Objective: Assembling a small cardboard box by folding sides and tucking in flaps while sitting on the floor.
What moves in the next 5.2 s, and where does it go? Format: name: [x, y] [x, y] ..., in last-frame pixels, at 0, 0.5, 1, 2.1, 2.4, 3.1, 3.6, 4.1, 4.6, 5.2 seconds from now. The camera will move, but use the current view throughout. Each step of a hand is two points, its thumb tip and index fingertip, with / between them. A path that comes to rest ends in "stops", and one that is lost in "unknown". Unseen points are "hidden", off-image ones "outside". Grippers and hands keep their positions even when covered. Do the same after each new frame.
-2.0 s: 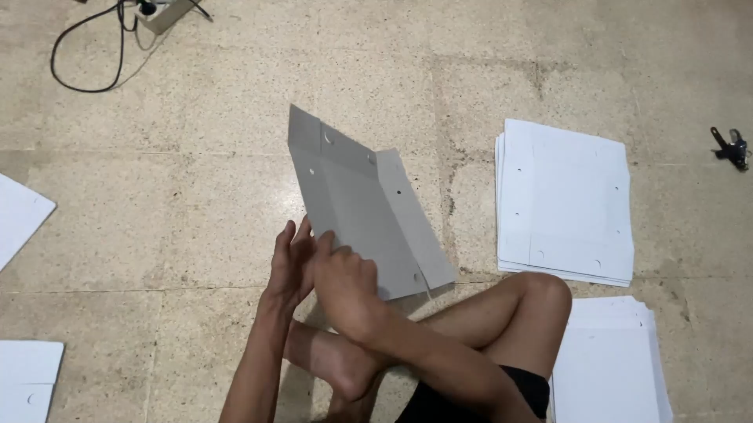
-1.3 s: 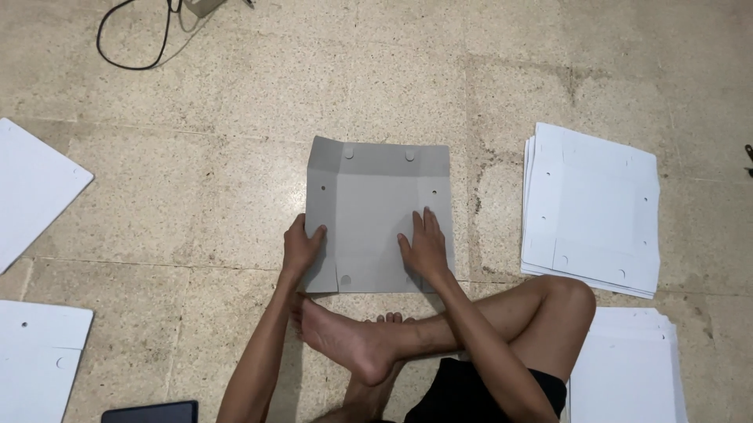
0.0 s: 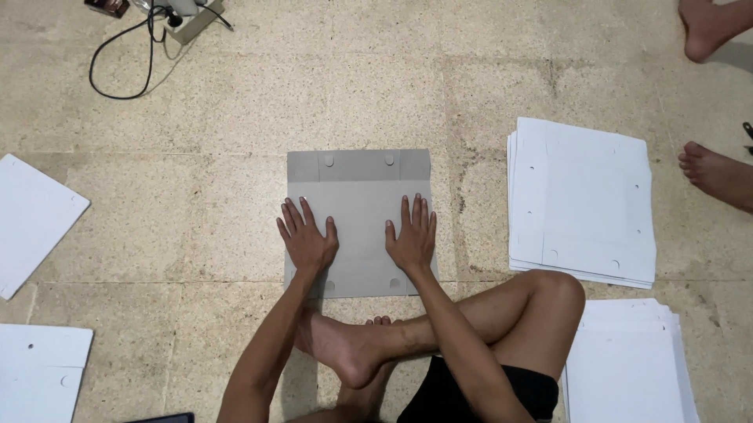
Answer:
left hand: [331, 217]/[304, 200] [353, 228]/[358, 202] [319, 206]/[300, 190] [304, 199]/[305, 154] [302, 211]/[303, 189] [315, 204]/[312, 185] [316, 204]/[311, 184] [317, 205]/[302, 184] [321, 204]/[319, 183] [320, 201]/[306, 181]
right hand: [389, 221]/[404, 199] [357, 225]/[363, 202] [400, 211]/[412, 192] [408, 197]/[403, 138] [412, 191]/[411, 164] [395, 207]/[407, 185] [393, 211]/[405, 179] [394, 210]/[410, 178] [394, 208]/[400, 181] [391, 198]/[416, 180]

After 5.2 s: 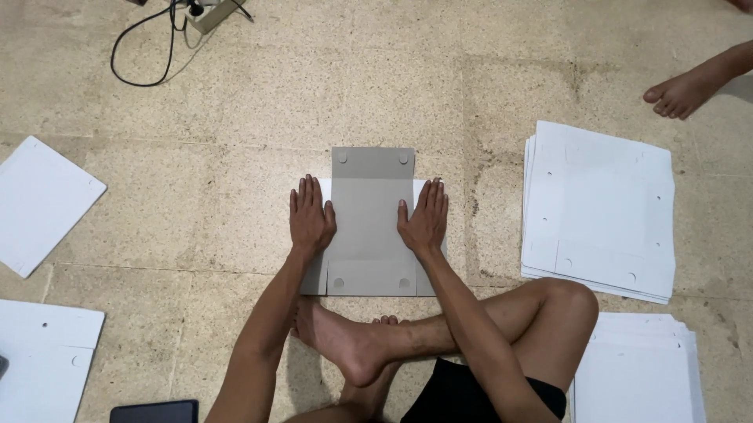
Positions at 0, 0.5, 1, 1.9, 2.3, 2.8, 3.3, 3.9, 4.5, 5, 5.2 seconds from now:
grey and white cardboard box blank: [372, 220] [372, 220] [375, 218] [380, 219] [377, 222] [378, 233] [380, 238] stops
left hand: [329, 202]/[316, 181] [331, 203]/[327, 182] [323, 199]/[312, 181] [330, 204]/[348, 143] [330, 194]/[351, 159] [349, 212]/[352, 191] [359, 204]/[355, 186] [378, 199]/[358, 178] [378, 201]/[359, 182] stops
right hand: [401, 202]/[427, 184] [400, 201]/[417, 183] [413, 193]/[430, 184] [400, 173]/[414, 143] [403, 183]/[411, 170] [410, 205]/[409, 186] [413, 204]/[405, 183] [383, 199]/[386, 175] [381, 202]/[398, 180] [435, 242]/[446, 227] [543, 338]/[554, 323]

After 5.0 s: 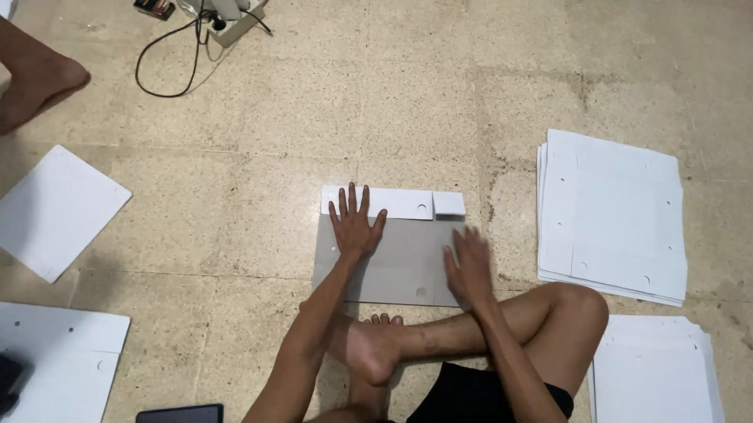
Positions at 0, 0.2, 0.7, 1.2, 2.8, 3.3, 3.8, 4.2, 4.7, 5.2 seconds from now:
right hand: [444, 247]/[454, 232] [554, 342]/[565, 327] [385, 349]/[375, 314] [387, 334]/[372, 314] [342, 309]/[309, 320] [351, 280]/[335, 304] [382, 302]/[351, 309] [600, 284]/[619, 275] [419, 173]/[429, 167] [423, 195]/[434, 179]

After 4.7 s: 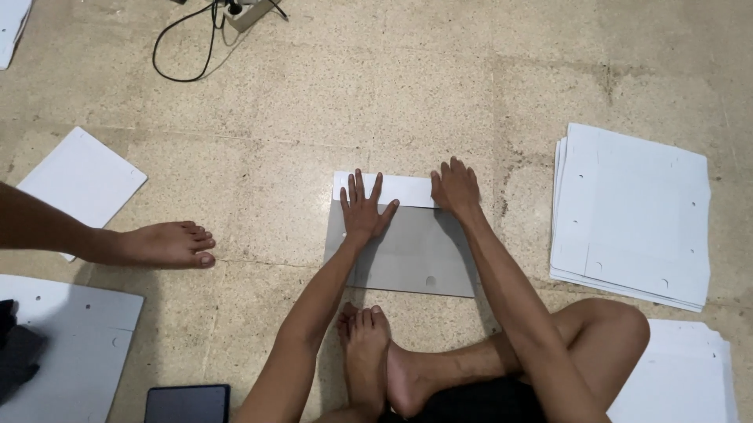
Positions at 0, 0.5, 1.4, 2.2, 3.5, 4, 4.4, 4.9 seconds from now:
grey and white cardboard box blank: [402, 233] [402, 233] [402, 233] [402, 239] [395, 201] [405, 207] stops
left hand: [398, 197]/[379, 174] [400, 198]/[367, 175] [367, 204]/[353, 186] [333, 263]/[313, 253] [357, 213]/[356, 200] [394, 231]/[390, 210] [394, 226]/[388, 208] [397, 226]/[396, 200]
right hand: [433, 171]/[444, 164] [436, 195]/[448, 178] [438, 198]/[451, 179] [458, 279]/[466, 260] [436, 212]/[438, 196] [422, 234]/[426, 216] [424, 219]/[424, 210] [428, 200]/[440, 180]

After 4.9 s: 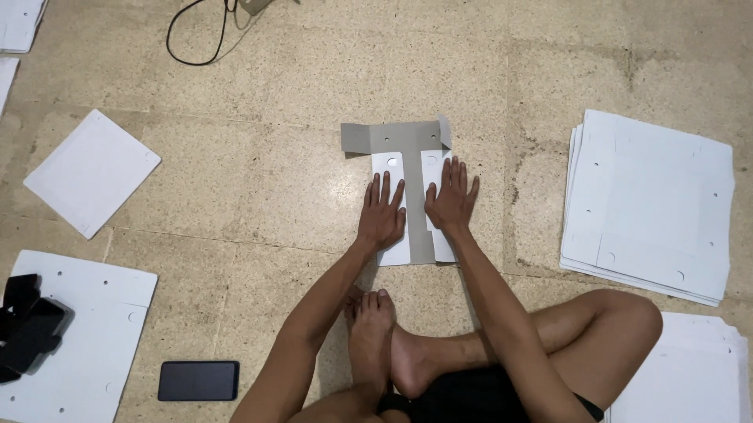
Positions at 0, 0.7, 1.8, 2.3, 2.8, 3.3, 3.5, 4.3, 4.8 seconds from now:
left hand: [403, 209]/[402, 183] [403, 201]/[400, 191] [393, 157]/[389, 144] [395, 155]/[390, 134] [404, 156]/[389, 133] [396, 156]/[388, 143] [396, 156]/[387, 138] [393, 155]/[394, 136] [392, 155]/[381, 134]
right hand: [434, 184]/[447, 163] [429, 191]/[438, 169] [428, 162]/[432, 145] [426, 153]/[431, 134] [425, 153]/[437, 133] [425, 153]/[429, 132] [424, 154]/[426, 132] [421, 154]/[418, 133] [422, 153]/[436, 133]

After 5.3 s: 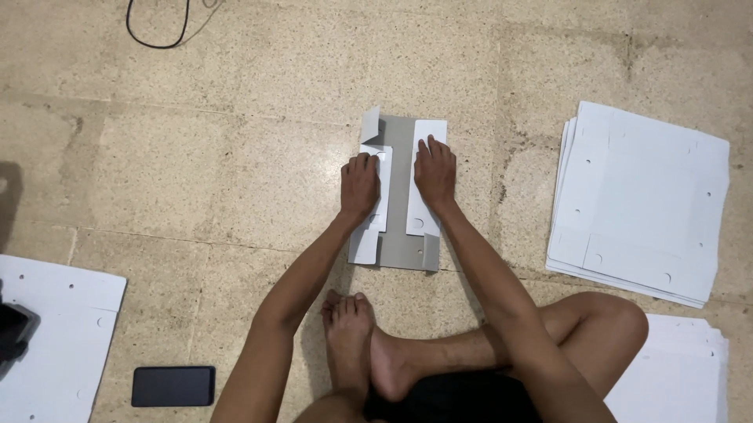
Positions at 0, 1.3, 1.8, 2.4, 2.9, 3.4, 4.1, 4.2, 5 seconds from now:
grey and white cardboard box blank: [399, 192] [406, 203] [410, 196] [408, 193] [403, 197] [402, 217] [403, 223] [401, 220] [394, 211]
left hand: [374, 174]/[377, 160] [391, 241]/[366, 210] [398, 164]/[377, 132] [370, 148]/[370, 130] [370, 113]/[376, 113] [362, 147]/[365, 138] [360, 174]/[366, 158] [362, 166]/[368, 153] [446, 174]/[446, 167]
right hand: [417, 153]/[420, 143] [413, 244]/[439, 213] [426, 159]/[449, 140] [448, 145]/[454, 131] [441, 113]/[441, 120] [442, 160]/[445, 141] [442, 183]/[441, 152] [442, 184]/[440, 151] [455, 147]/[435, 148]

